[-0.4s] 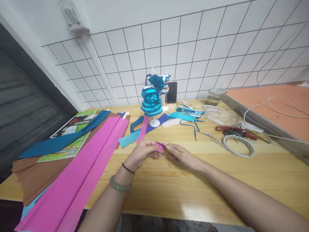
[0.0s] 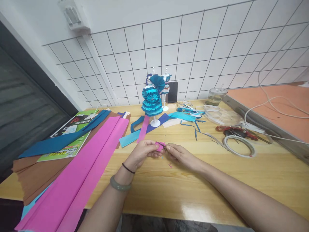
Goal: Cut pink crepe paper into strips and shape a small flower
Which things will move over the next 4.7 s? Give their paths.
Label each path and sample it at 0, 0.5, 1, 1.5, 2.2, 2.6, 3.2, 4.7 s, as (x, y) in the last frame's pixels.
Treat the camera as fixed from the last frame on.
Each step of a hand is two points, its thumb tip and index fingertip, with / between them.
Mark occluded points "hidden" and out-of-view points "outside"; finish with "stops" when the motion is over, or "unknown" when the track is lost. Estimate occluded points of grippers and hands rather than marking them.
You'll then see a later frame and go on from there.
right hand: (166, 147)/(163, 154) (166, 146)/(166, 154) (166, 146)/(167, 155) (166, 144)/(167, 153) (167, 143)/(170, 152) (167, 142)/(169, 151) stops

